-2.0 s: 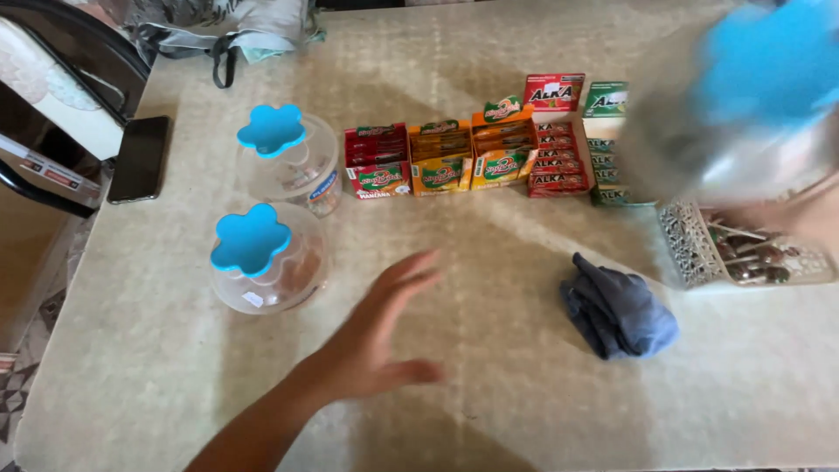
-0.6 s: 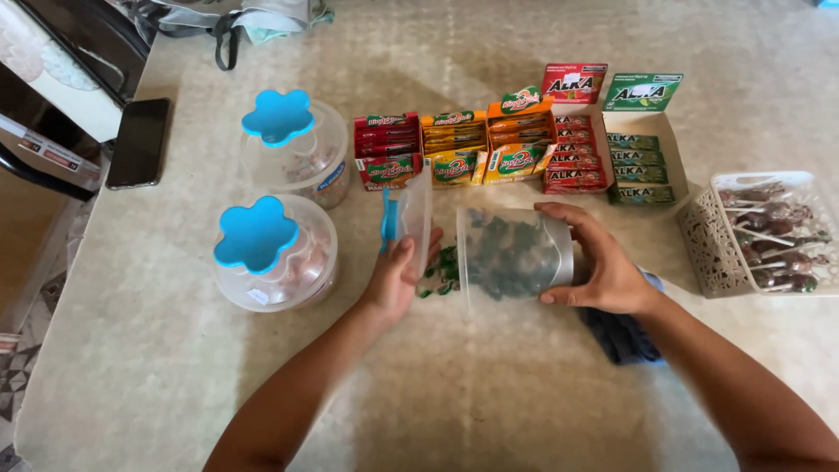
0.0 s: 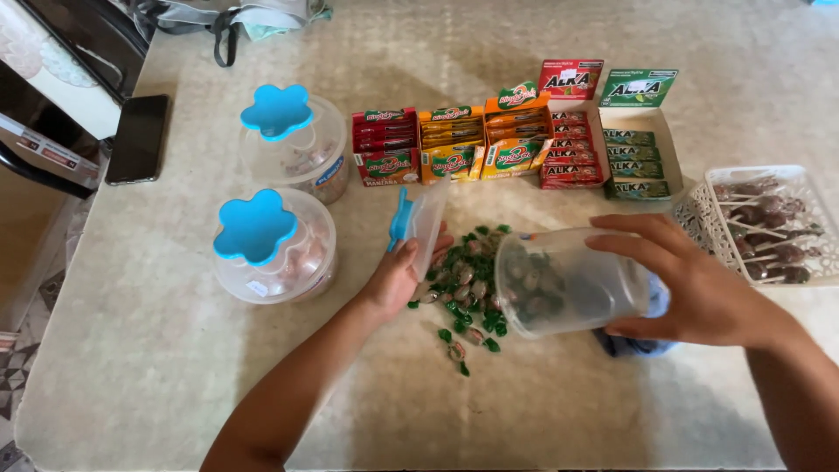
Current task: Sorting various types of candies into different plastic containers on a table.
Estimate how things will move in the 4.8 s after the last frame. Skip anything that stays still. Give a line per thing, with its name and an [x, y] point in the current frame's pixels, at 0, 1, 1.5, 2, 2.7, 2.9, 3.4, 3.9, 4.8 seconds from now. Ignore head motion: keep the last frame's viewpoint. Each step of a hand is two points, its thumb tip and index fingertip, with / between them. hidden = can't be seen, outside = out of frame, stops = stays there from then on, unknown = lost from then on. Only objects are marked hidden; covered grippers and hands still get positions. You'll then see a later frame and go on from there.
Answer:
clear plastic jar: [574, 281] [633, 250] [632, 246] [522, 254] [549, 218] [568, 232] [559, 224] [531, 241] [562, 239]
clear lid with blue flower knob: [416, 227] [399, 225] [415, 231] stops
blue cloth: [638, 321] [638, 321] [638, 321] [638, 321] [628, 210] [562, 228] [640, 289] [602, 207] [586, 339]
left hand: [413, 246]/[439, 225] [425, 238]/[354, 199] [458, 291]/[421, 241] [443, 267]/[500, 238] [513, 232]/[494, 174] [560, 287]/[478, 176] [542, 311]/[463, 179] [548, 249]/[521, 209] [547, 324]/[453, 220]
right hand: [611, 331]/[593, 243] [707, 313]/[684, 219] [692, 323]/[662, 215] [608, 340]/[601, 253] [599, 242]/[587, 246] [534, 236]/[515, 209] [563, 263]/[577, 220] [572, 250]/[570, 230] [554, 276]/[548, 276]

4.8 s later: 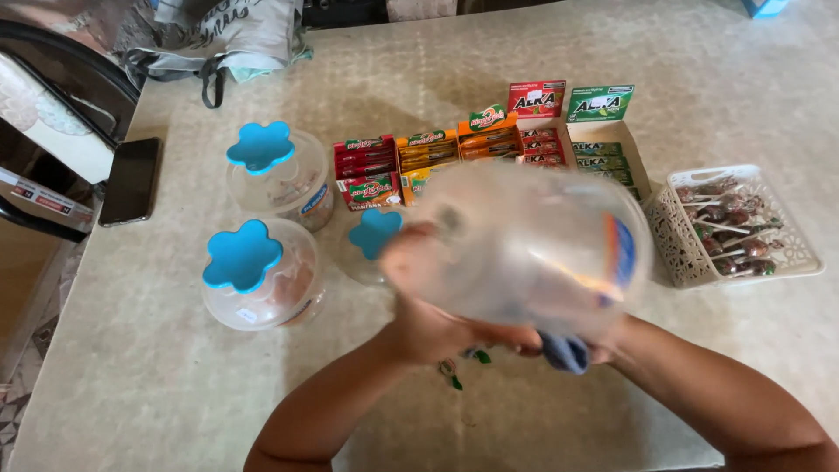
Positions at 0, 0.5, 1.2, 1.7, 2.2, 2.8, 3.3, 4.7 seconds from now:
clear plastic jar: [524, 249] [566, 273] [540, 251] [453, 183] [475, 227] [436, 260] [439, 281] [415, 264]
blue cloth: [561, 344] [539, 261] [533, 288] [615, 267] [627, 300] stops
left hand: [519, 331]/[422, 238] [551, 349]/[476, 229] [519, 318]/[438, 195] [389, 206]/[421, 164] [395, 242]/[456, 232] [373, 280]/[403, 242] [378, 307]/[407, 258] [348, 289]/[387, 260]
right hand: [530, 285]/[526, 287] [524, 278]/[517, 252] [593, 316]/[571, 259] [627, 315]/[614, 266] [505, 308]/[510, 225] [505, 272]/[496, 249] [496, 270]/[486, 248] [504, 271]/[490, 254]

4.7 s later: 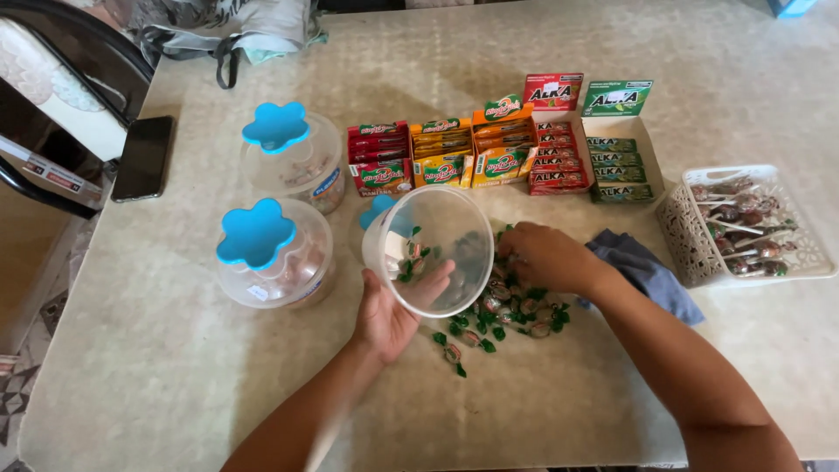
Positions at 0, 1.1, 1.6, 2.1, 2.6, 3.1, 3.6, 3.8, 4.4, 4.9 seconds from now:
clear plastic jar: [429, 250] [429, 242] [457, 246] [439, 259] [413, 245] [441, 256] [431, 250] [432, 252] [436, 250] [442, 253]
left hand: [362, 273]/[401, 246] [360, 262]/[393, 244] [400, 300]/[426, 259] [452, 336]/[417, 239] [441, 279]/[392, 217] [455, 299]/[377, 235] stops
right hand: [516, 262]/[503, 245] [493, 293]/[480, 261] [519, 256]/[528, 219] [501, 289]/[488, 233] [495, 261]/[486, 225] [529, 230]/[521, 207] [500, 242]/[491, 214] [494, 254]/[494, 241] [493, 275]/[490, 259] [560, 230]/[551, 224]

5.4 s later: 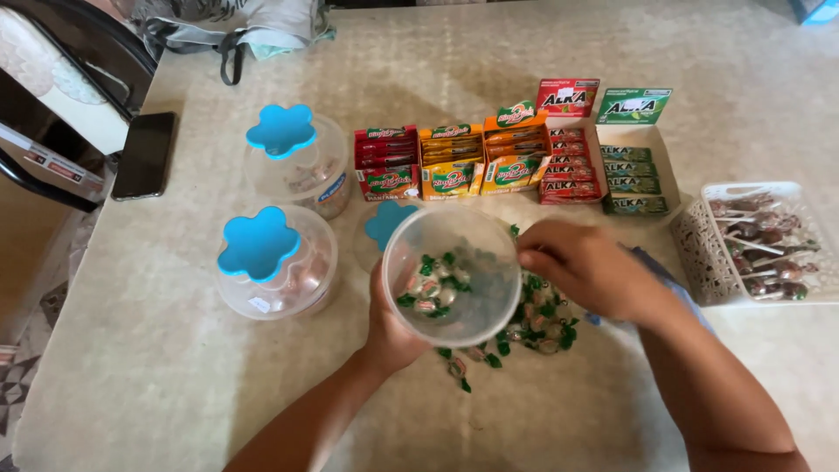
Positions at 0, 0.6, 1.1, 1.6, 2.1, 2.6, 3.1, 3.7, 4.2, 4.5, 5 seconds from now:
clear plastic jar: [450, 275] [430, 267] [448, 276] [446, 269] [436, 267] [441, 272] [446, 274] stops
left hand: [462, 327]/[394, 248] [457, 337]/[380, 251] [465, 326]/[389, 252] [456, 322]/[386, 253] [452, 330]/[379, 258] [459, 339]/[386, 257] [461, 335]/[388, 257] [463, 337]/[396, 259] [462, 336]/[391, 255] stops
right hand: [525, 254]/[517, 248] [499, 333]/[484, 288] [501, 330]/[506, 321] [560, 308]/[551, 280] [559, 264]/[562, 259] [523, 330]/[521, 322] [518, 318]/[521, 308] [535, 284]/[531, 242] [515, 294]/[508, 264] [516, 286]/[516, 269] [562, 234]/[555, 221]

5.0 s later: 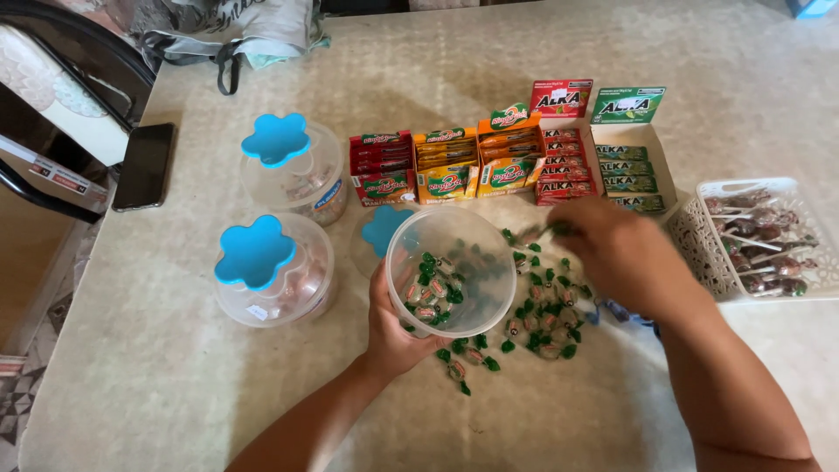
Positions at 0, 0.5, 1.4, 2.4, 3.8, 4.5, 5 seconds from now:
right hand: [557, 233]/[550, 219] [554, 259]/[536, 237] [502, 299]/[500, 266] [525, 257]/[510, 238] [562, 241]/[563, 225] [515, 281]/[507, 281] [512, 323]/[503, 290]

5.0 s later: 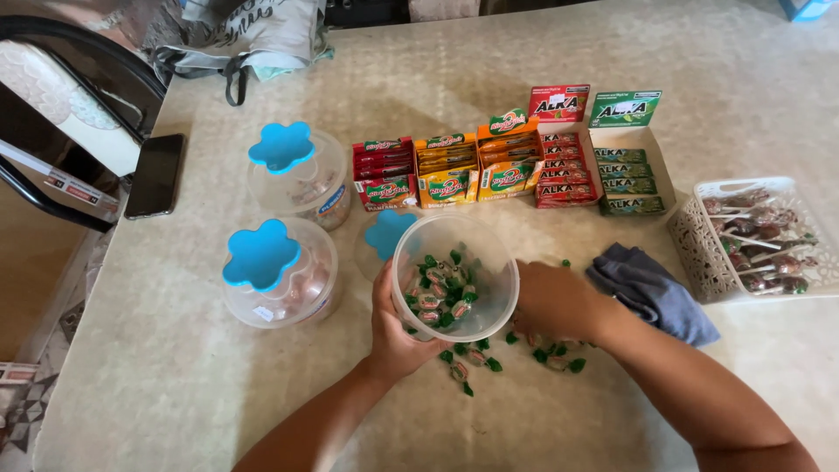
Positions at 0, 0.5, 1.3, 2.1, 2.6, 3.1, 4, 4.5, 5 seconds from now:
clear plastic jar: [455, 278] [458, 278] [465, 283] [457, 277] [458, 274] [467, 282] [469, 283] [469, 282] [423, 258]
left hand: [459, 338]/[388, 264] [458, 337]/[390, 263] [464, 337]/[402, 267] [459, 337]/[390, 264] [460, 334]/[392, 264] [465, 340]/[405, 264] [467, 342]/[407, 260] [468, 338]/[407, 259] [448, 320]/[369, 256]
right hand: [513, 324]/[504, 292] [521, 309]/[514, 294] [528, 284]/[515, 274] [485, 320]/[485, 288] [542, 249]/[537, 239] [492, 297]/[489, 291] [496, 296]/[491, 291] [495, 304]/[483, 276] [514, 363]/[474, 323]

